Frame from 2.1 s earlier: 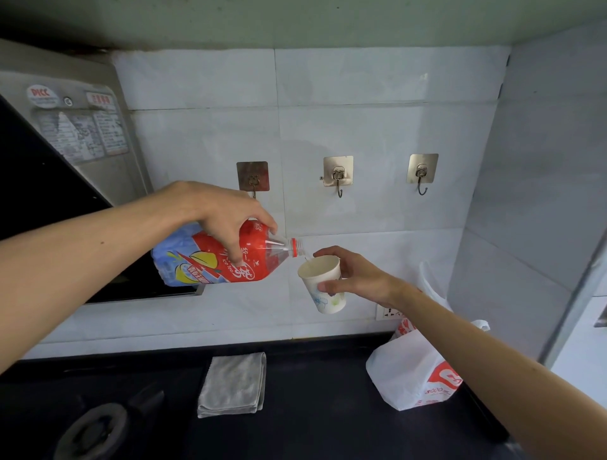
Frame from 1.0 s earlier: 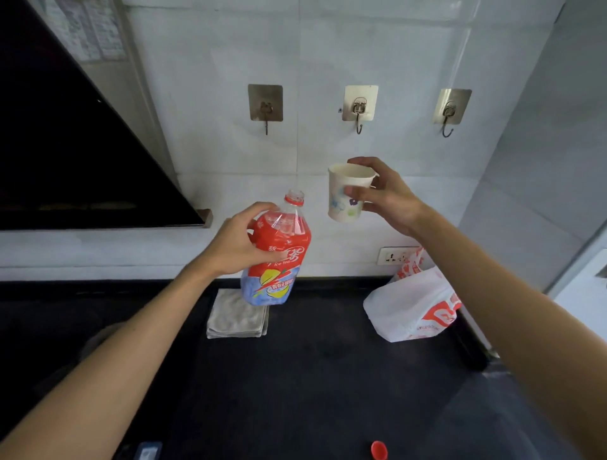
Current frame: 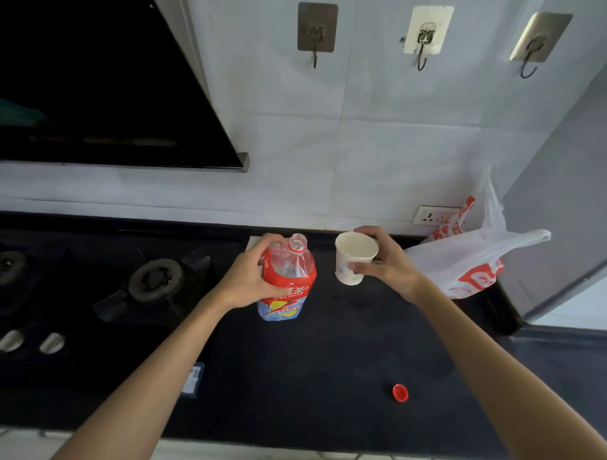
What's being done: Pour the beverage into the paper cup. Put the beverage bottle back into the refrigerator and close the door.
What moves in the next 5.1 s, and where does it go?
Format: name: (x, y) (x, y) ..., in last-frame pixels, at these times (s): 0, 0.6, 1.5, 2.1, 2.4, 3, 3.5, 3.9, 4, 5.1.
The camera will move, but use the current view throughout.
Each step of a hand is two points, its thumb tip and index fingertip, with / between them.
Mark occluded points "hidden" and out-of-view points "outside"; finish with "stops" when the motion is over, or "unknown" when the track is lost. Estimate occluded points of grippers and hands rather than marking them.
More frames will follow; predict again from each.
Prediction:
iced tea bottle with red and blue label: (286, 282) (285, 322) (288, 344) stops
white paper cup: (355, 257) (335, 323) (336, 344) (328, 354) stops
red bottle cap: (400, 393) (400, 393) (400, 393) (400, 393) (398, 391) (387, 345) (287, 311) (283, 319) stops
left hand: (293, 291)/(289, 244) (289, 333)/(287, 289) (290, 359)/(284, 314) (287, 363)/(285, 314) stops
right hand: (350, 269)/(355, 236) (332, 341)/(338, 305) (329, 366)/(340, 329) (382, 363)/(384, 336) (389, 386)/(404, 372) (384, 351)/(381, 339) (288, 322)/(292, 314) (286, 325)/(277, 311) (286, 325)/(274, 313) (269, 321)/(285, 307)

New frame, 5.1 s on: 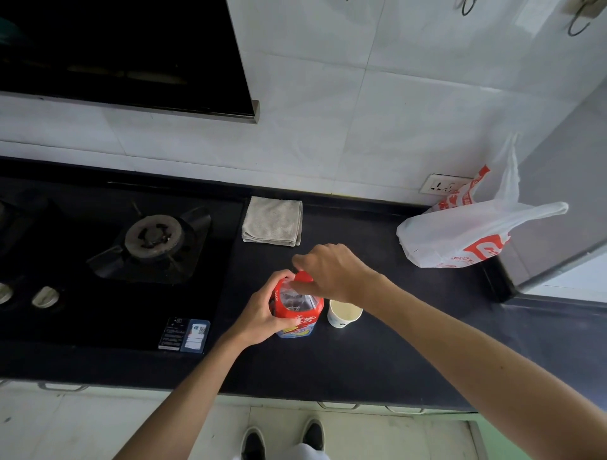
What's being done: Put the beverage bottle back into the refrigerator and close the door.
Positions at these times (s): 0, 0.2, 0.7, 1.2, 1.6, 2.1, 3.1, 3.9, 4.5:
iced tea bottle with red and blue label: (298, 308) (299, 308) (297, 308) (297, 311) (299, 310) (299, 311) (297, 310) (277, 295) (223, 175)
red bottle cap: (303, 278) (302, 279) (299, 282) (300, 285) (301, 287) (303, 285) (305, 284) (278, 257) (197, 26)
left hand: (298, 323)/(298, 277) (301, 322)/(293, 275) (299, 322)/(297, 278) (301, 321)/(295, 276) (301, 323)/(293, 280) (300, 323)/(296, 278) (301, 326)/(299, 277) (267, 318)/(261, 272) (134, 186)/(194, 198)
right hand: (286, 282)/(301, 268) (283, 259)/(315, 273) (296, 283)/(292, 264) (284, 269)/(310, 280) (307, 281)/(287, 264) (288, 293)/(298, 274) (297, 318)/(301, 272) (271, 305)/(276, 256) (219, 160)/(227, 68)

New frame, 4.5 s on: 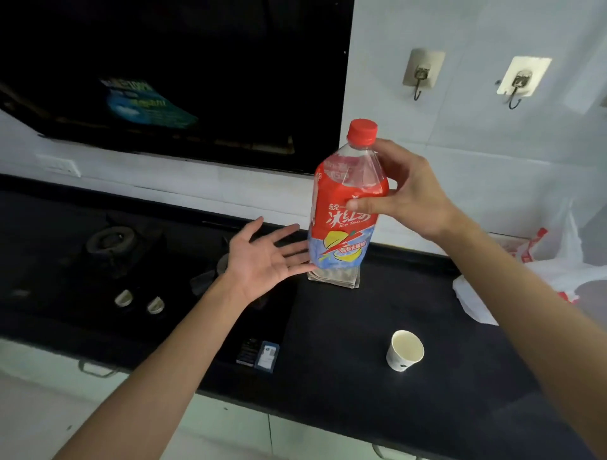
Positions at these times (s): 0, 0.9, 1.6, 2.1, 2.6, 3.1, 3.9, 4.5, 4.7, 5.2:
iced tea bottle with red and blue label: (345, 212) (149, 415) hidden hidden hidden hidden hidden hidden hidden hidden
red bottle cap: (362, 133) (26, 194) hidden hidden hidden hidden hidden hidden hidden hidden
left hand: (270, 219)/(302, 231) outside/(111, 375) unknown
right hand: (350, 203)/(355, 149) (144, 373)/(92, 210) unknown

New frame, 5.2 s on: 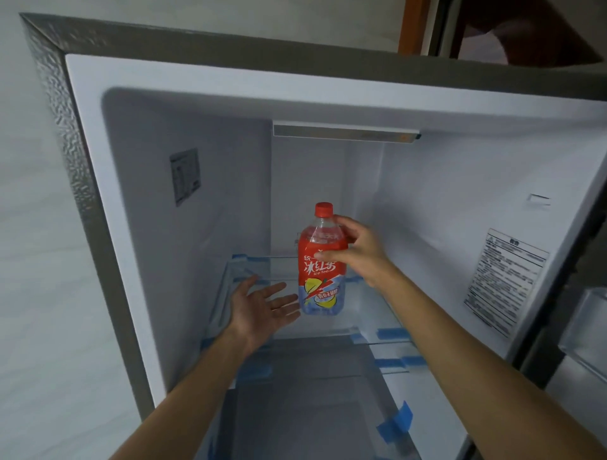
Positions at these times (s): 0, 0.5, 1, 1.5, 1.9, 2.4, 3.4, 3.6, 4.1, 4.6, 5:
left hand: (262, 276)/(287, 288) (270, 273)/(290, 283) (289, 272)/(299, 279) (299, 340)/(289, 312) (281, 400)/(283, 347) outside/(283, 437) unknown
right hand: (316, 258)/(323, 223) (316, 252)/(325, 223) (317, 247)/(342, 216) (321, 328)/(340, 294) (330, 403)/(350, 360) outside/(386, 439) unknown

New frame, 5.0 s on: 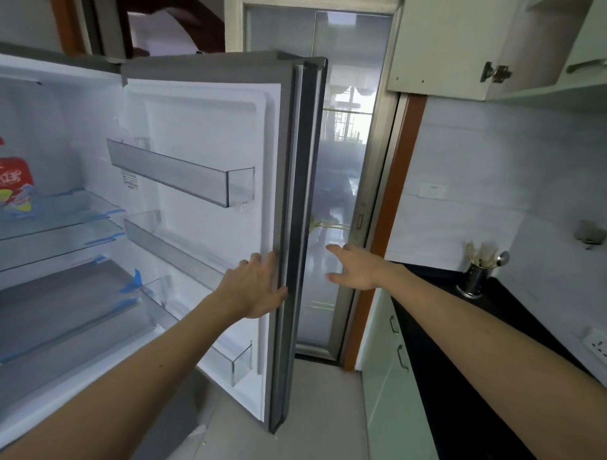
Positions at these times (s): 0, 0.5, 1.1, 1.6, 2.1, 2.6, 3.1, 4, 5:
gray refrigerator door: (218, 223) (229, 224) (189, 255) (77, 257) outside outside outside outside outside
left hand: (289, 285)/(276, 249) (292, 273)/(272, 232) (211, 279)/(173, 227) (38, 292)/outside outside outside outside outside unknown
right hand: (324, 275)/(324, 243) (313, 251)/(304, 222) (229, 218)/(217, 174) (32, 225)/(40, 139) outside outside outside outside outside

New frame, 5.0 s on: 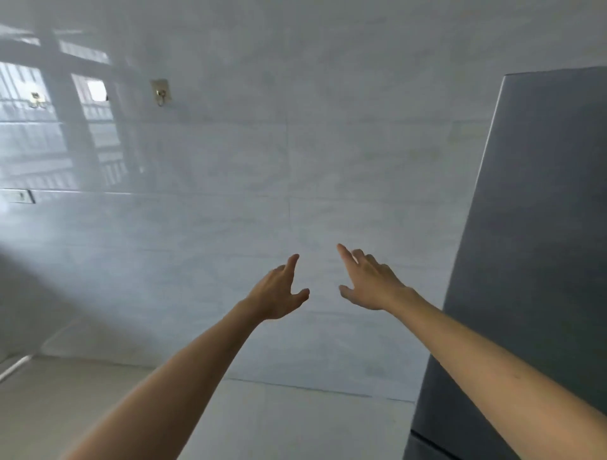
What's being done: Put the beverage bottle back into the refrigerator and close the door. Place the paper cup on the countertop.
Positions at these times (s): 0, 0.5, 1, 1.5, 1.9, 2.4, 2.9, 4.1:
left hand: (307, 289)/(293, 253) (98, 333)/(69, 291) outside outside outside unknown
right hand: (340, 283)/(340, 240) (165, 303)/(165, 254) (2, 338)/outside outside outside unknown

